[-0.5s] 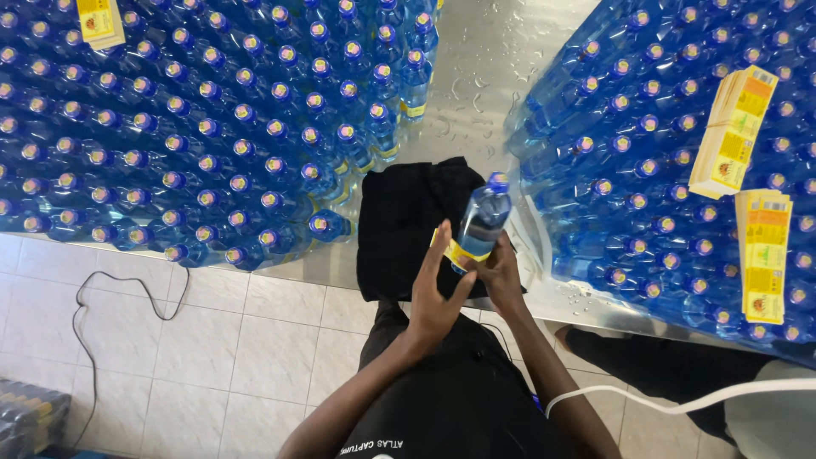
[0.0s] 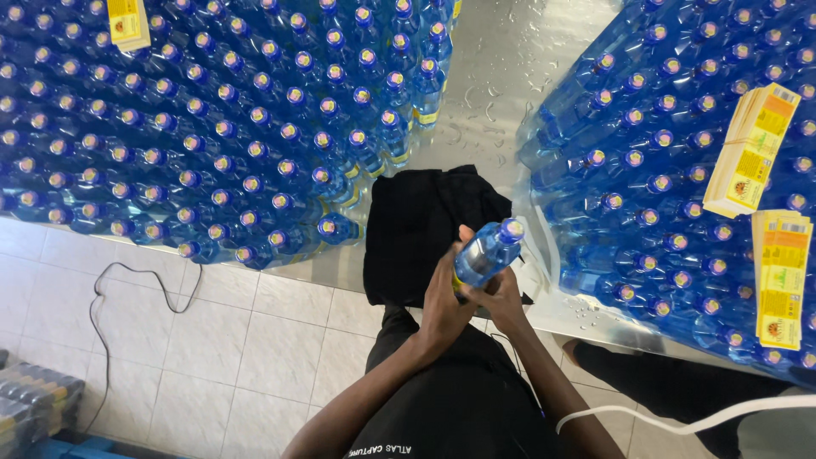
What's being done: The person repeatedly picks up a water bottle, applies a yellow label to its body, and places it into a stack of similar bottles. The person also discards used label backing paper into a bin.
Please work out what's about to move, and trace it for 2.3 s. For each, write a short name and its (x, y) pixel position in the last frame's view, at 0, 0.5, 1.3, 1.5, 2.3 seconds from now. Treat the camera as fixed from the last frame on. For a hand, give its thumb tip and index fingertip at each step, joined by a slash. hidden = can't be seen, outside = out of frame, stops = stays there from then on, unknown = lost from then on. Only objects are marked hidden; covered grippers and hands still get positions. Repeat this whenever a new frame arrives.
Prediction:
blue water bottle with yellow label: (485, 256) (451, 162) hidden hidden hidden
left hand: (479, 295)/(459, 253) (431, 272)/(396, 224) (507, 261)/(519, 255) (587, 335)/(616, 312) (597, 308)/(601, 273)
right hand: (453, 294)/(471, 258) (424, 184)/(456, 158) (521, 265)/(549, 218) (683, 295)/(689, 268) (755, 328)/(767, 327)

